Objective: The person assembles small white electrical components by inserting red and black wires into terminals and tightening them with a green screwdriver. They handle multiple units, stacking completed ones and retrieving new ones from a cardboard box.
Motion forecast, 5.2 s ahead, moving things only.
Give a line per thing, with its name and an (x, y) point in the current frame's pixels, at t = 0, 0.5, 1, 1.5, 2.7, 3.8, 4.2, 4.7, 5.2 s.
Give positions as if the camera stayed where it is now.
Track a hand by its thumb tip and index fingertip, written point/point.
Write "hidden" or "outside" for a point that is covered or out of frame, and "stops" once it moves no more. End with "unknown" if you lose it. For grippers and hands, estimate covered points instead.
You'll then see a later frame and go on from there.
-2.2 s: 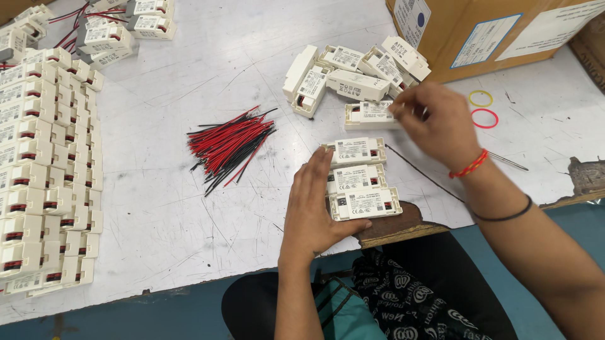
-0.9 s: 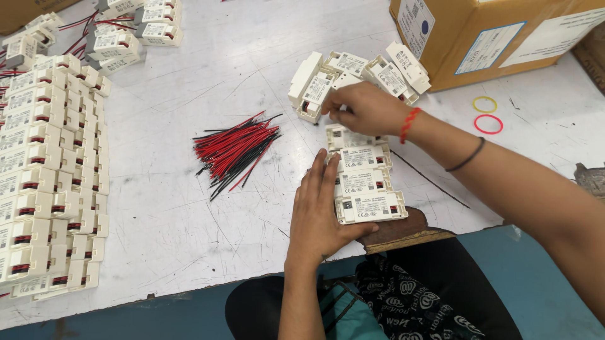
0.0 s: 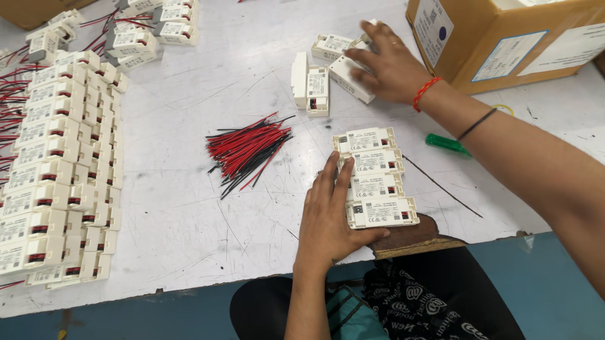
white LED driver module: (382, 212) (382, 212) (382, 212) (388, 210) (393, 207) (389, 195) stops
white LED driver module: (373, 187) (373, 187) (373, 187) (379, 184) (381, 179) (378, 168) stops
white LED driver module: (372, 162) (372, 162) (372, 162) (374, 160) (373, 157) (368, 146) stops
white LED driver module: (365, 141) (365, 141) (365, 141) (368, 138) (365, 135) (362, 124) stops
white LED driver module: (300, 79) (305, 52) (313, 55) stops
white LED driver module: (318, 91) (321, 56) (332, 61) stops
white LED driver module: (352, 79) (357, 67) (363, 53) stops
white LED driver module: (335, 46) (337, 28) stops
white LED driver module: (365, 45) (384, 43) stops
white LED driver module: (372, 28) (396, 30) (400, 32) stops
bundle of red and black wires: (248, 149) (248, 149) (248, 149) (248, 149) (248, 149) (248, 149) (248, 149) (259, 135) (256, 162)
left hand: (387, 238)/(348, 157) (387, 239)/(347, 160) (289, 209)/(299, 161) (310, 163)/(324, 134) (299, 169)/(324, 136) (296, 154)/(323, 124) (295, 150)/(315, 125) (263, 128)/(254, 114) (270, 160)/(265, 150)
right hand: (350, 78)/(342, 57) (313, 81)/(299, 59) (455, 141)/(429, 116) (432, 142)/(396, 129) (439, 123)/(398, 115) (432, 112)/(394, 106) (431, 112)/(397, 108) (450, 106)/(408, 107) (471, 151)/(472, 128)

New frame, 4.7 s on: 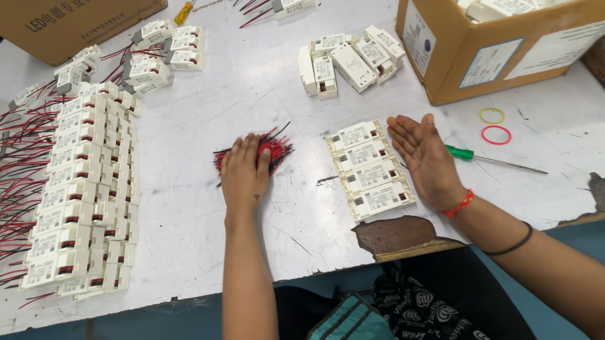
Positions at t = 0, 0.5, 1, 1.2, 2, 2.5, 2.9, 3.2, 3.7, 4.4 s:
green-handled screwdriver: (480, 158) (480, 158) (490, 166) (472, 168) (471, 142) (435, 151) (397, 162) (385, 171) (377, 175) (376, 178)
bundle of red and black wires: (257, 153) (256, 178) (252, 178) stops
single red wire: hidden hidden hidden hidden (327, 189) (351, 207) (351, 208) stops
left hand: (261, 146)/(252, 134) (268, 175)/(263, 166) (258, 168)/(254, 164) (271, 168)/(268, 165) (324, 192)/(324, 188) (345, 207)/(342, 206) (345, 209)/(342, 209) stops
right hand: (434, 117)/(398, 120) (458, 158)/(457, 136) (492, 174)/(484, 157) (471, 174)/(467, 158) (471, 150)/(452, 148) (439, 158)/(492, 91) (398, 176)/(419, 113) (392, 188)/(396, 129) (386, 192)/(375, 140) (382, 200)/(375, 158)

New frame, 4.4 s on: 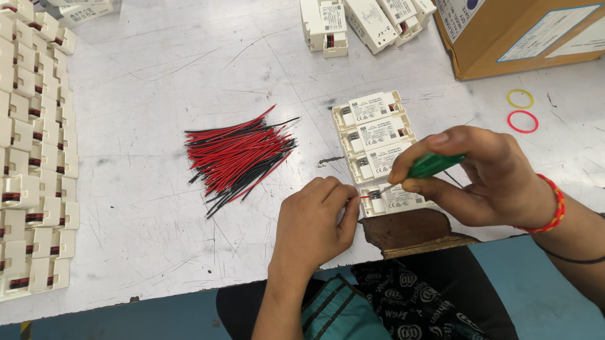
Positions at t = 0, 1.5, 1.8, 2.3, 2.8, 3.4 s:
green-handled screwdriver: (419, 170) (500, 175) (495, 177) (486, 175) (436, 171) (427, 172)
single red wire: (361, 197) (331, 195) stops
left hand: (357, 200)/(352, 200) (261, 179)/(255, 177) (263, 183)/(258, 181) (263, 179)/(254, 177) (258, 175)/(254, 177) (365, 205)/(366, 194)
right hand: (413, 194)/(430, 145) (482, 182)/(531, 126) (482, 186)/(553, 121) (475, 190)/(551, 127) (430, 188)/(464, 130) (415, 195)/(443, 141)

